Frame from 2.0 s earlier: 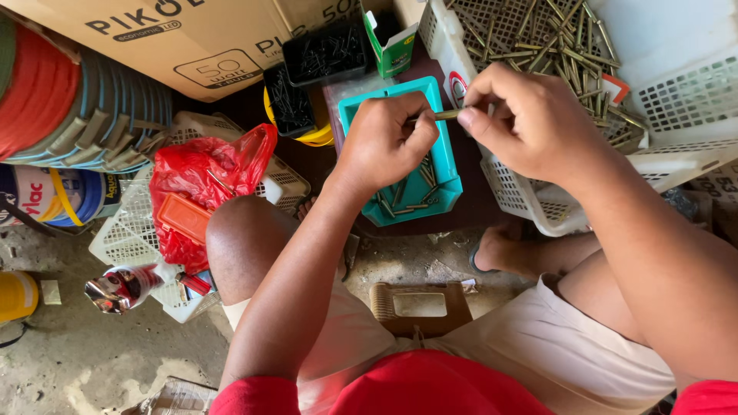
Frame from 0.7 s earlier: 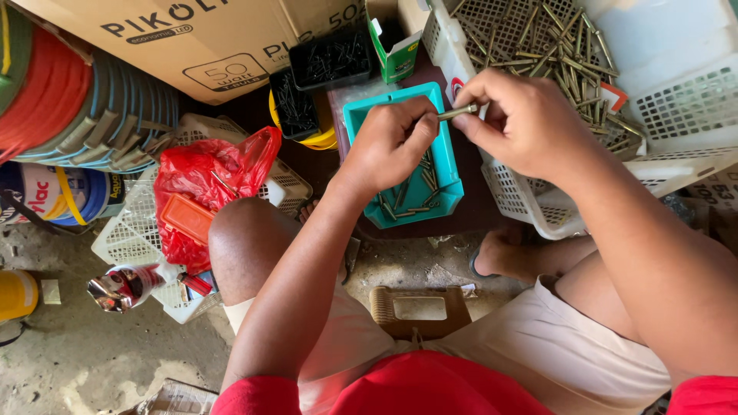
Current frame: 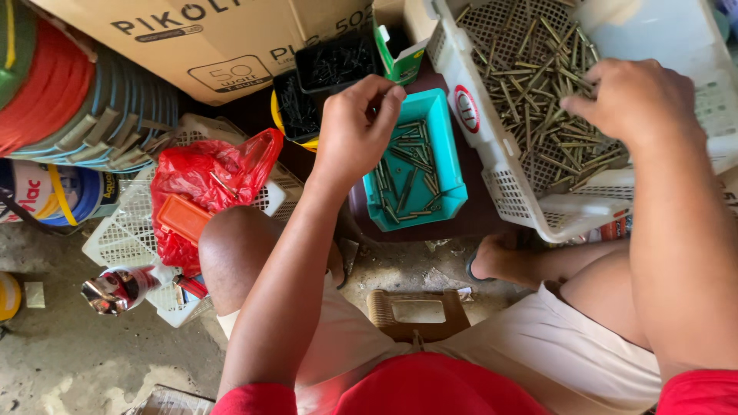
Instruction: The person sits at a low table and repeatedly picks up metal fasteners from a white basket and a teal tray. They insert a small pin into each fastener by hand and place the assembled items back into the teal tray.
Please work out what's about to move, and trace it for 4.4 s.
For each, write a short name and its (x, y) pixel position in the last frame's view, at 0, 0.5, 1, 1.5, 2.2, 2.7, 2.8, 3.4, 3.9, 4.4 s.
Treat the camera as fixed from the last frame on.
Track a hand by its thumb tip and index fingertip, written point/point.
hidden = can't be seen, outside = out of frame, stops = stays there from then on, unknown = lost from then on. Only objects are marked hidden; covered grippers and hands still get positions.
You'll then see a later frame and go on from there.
brass anchor bolt: hidden hidden hidden (379, 119) (372, 78) (364, 77) (361, 77) (375, 91) (420, 127) (426, 129)
left hand: (401, 92)/(403, 98) (344, 85)/(351, 100) (348, 88)/(354, 99) (350, 105)/(354, 108) (365, 116)/(372, 107) (356, 113)/(370, 105) (359, 115)/(374, 109) (369, 126)/(388, 120) (398, 151)/(414, 154) (400, 152)/(412, 158)
right hand: (563, 98)/(590, 82) (395, 149)/(398, 156) (392, 145)/(398, 154) (384, 125)/(382, 120) (421, 155)/(419, 153) (428, 199)/(433, 206) (427, 198)/(432, 207) (412, 167)/(418, 165) (470, 100)/(461, 94) (470, 105)/(459, 101)

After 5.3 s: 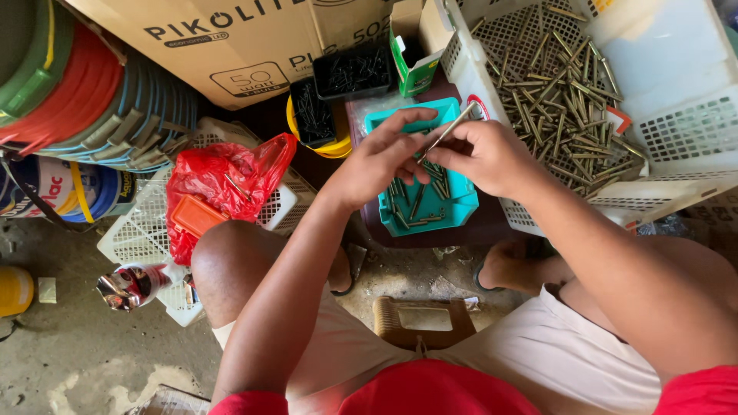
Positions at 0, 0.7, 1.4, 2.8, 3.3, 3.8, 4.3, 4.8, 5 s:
brass anchor bolt: (447, 130) (385, 95) (387, 91) (429, 125) (393, 96) (389, 95) (364, 84) (360, 85) (358, 88)
left hand: (416, 138)/(433, 113) (390, 114)/(400, 117) (381, 117)/(403, 118) (422, 143)/(430, 136) (391, 116)/(402, 113) (387, 115)/(397, 110) (366, 106)/(373, 114) (357, 108)/(368, 106) (357, 111)/(368, 109)
right hand: (428, 153)/(426, 142) (413, 188)/(418, 195) (406, 170)/(398, 149) (434, 123)/(432, 116) (418, 158)/(419, 155) (421, 177)/(418, 174) (426, 139)/(432, 138) (401, 143)/(409, 150) (403, 146)/(408, 157)

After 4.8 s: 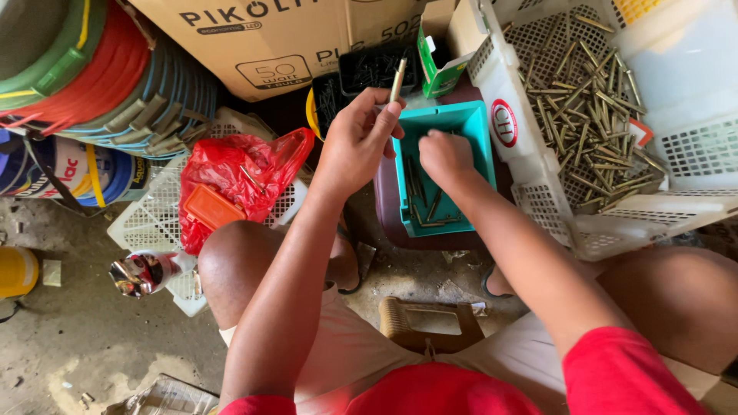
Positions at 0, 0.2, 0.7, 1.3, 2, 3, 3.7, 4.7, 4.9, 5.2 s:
brass anchor bolt: (398, 83) (396, 86) (404, 93) (433, 119) (458, 134) (440, 123) (428, 117) (423, 115) (422, 116) (440, 132)
left hand: (394, 106)/(404, 104) (393, 109)/(403, 107) (395, 115)/(408, 112) (422, 139)/(427, 133) (444, 149)/(448, 142) (431, 142)/(435, 132) (417, 133)/(420, 129) (413, 129)/(415, 123) (412, 129)/(416, 121) (425, 139)/(430, 127)
right hand: (421, 144)/(428, 152) (422, 147)/(426, 159) (424, 141)/(426, 147) (495, 122)/(496, 115) (481, 135)/(473, 119) (462, 132)/(461, 107) (445, 177)/(443, 173) (424, 166)/(418, 162) (442, 139)/(439, 125) (473, 134)/(474, 125)

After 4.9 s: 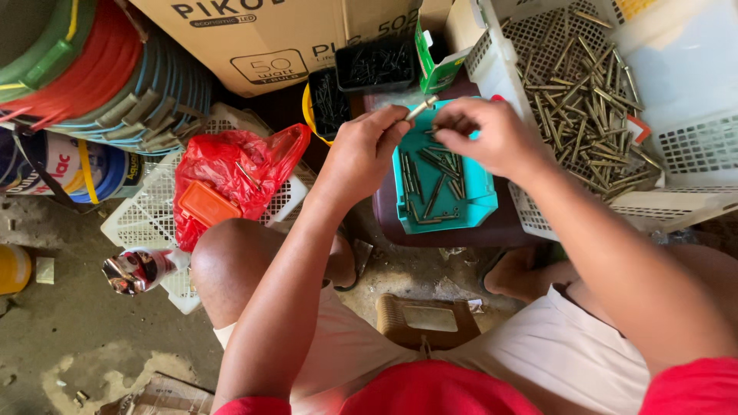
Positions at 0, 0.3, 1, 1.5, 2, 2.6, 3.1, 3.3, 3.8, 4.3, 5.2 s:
brass anchor bolt: (419, 110) (436, 125) (450, 141) (454, 146) (451, 134) (454, 134) (454, 134) (454, 137) stops
small metal nut: hidden (469, 122) (471, 138) (472, 136) (472, 133) (482, 133) (478, 134) (478, 134) (478, 135) (478, 136) hidden
left hand: (408, 123)/(412, 115) (422, 132)/(427, 121) (430, 145)/(437, 137) (436, 150)/(444, 140) (432, 139)/(438, 130) (435, 141)/(440, 129) (437, 141)/(440, 131) stops
right hand: (439, 133)/(436, 119) (470, 128)/(471, 118) (476, 137)/(481, 131) (478, 131)/(494, 163) (477, 143)/(479, 128) (485, 141)/(486, 125) (483, 148)/(487, 122) (485, 133)/(486, 130) (484, 130)/(488, 138) (478, 152)/(483, 125) (478, 140)/(484, 139)

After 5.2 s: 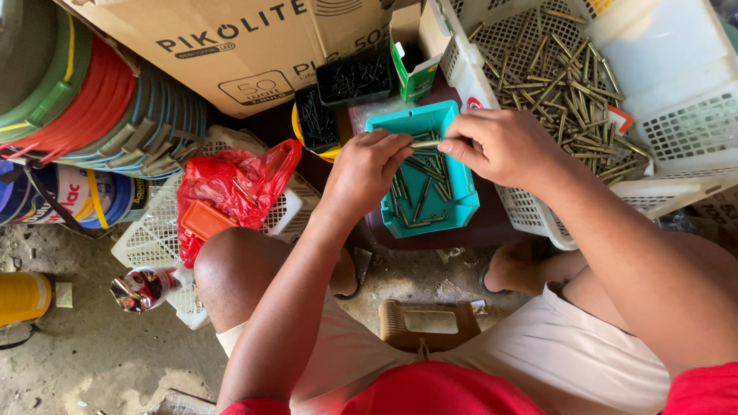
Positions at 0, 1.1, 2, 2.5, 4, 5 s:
left hand: (410, 149)/(412, 141) (412, 150)/(414, 142) (415, 151)/(417, 142) (419, 148)/(421, 139) (376, 100)/(377, 98) (375, 96)/(376, 96)
right hand: (445, 142)/(452, 141) (443, 139)/(455, 143) (440, 146)/(451, 144) (439, 151)/(450, 137) (569, 114)/(595, 118) (416, 206)/(419, 214)

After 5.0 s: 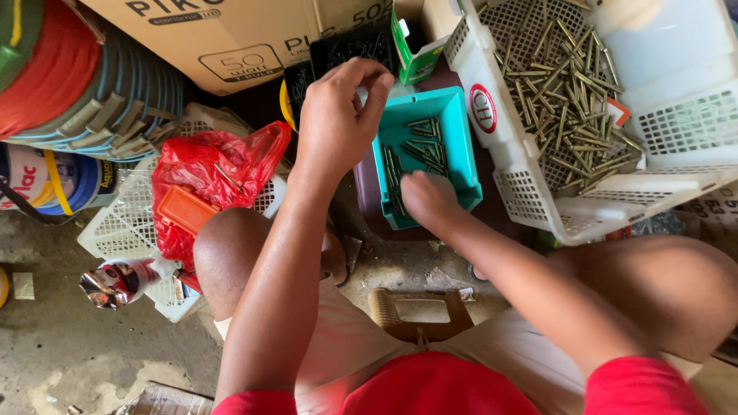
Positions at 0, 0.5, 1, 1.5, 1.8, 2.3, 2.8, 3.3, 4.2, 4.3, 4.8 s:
brass anchor bolt: hidden hidden (442, 102) (388, 68) (364, 59) (365, 59) (368, 56) (373, 61) (369, 61) (365, 60) (363, 62)
left hand: (387, 79)/(387, 79) (389, 85)/(389, 89) (401, 101)/(383, 75) (403, 81)/(416, 92) (373, 66)/(388, 73) (378, 74)/(392, 73) (379, 86)/(391, 79) (382, 93)/(394, 84) (378, 94)/(389, 86) stops
right hand: (411, 194)/(414, 203) (420, 164)/(424, 167) (470, 105)/(467, 108) (434, 122)/(430, 127) (442, 129)/(440, 125) (456, 118)/(454, 113) (419, 173)/(423, 174) (417, 193)/(416, 195) (412, 190)/(417, 194) (414, 182)/(422, 192) (405, 169)/(408, 175)

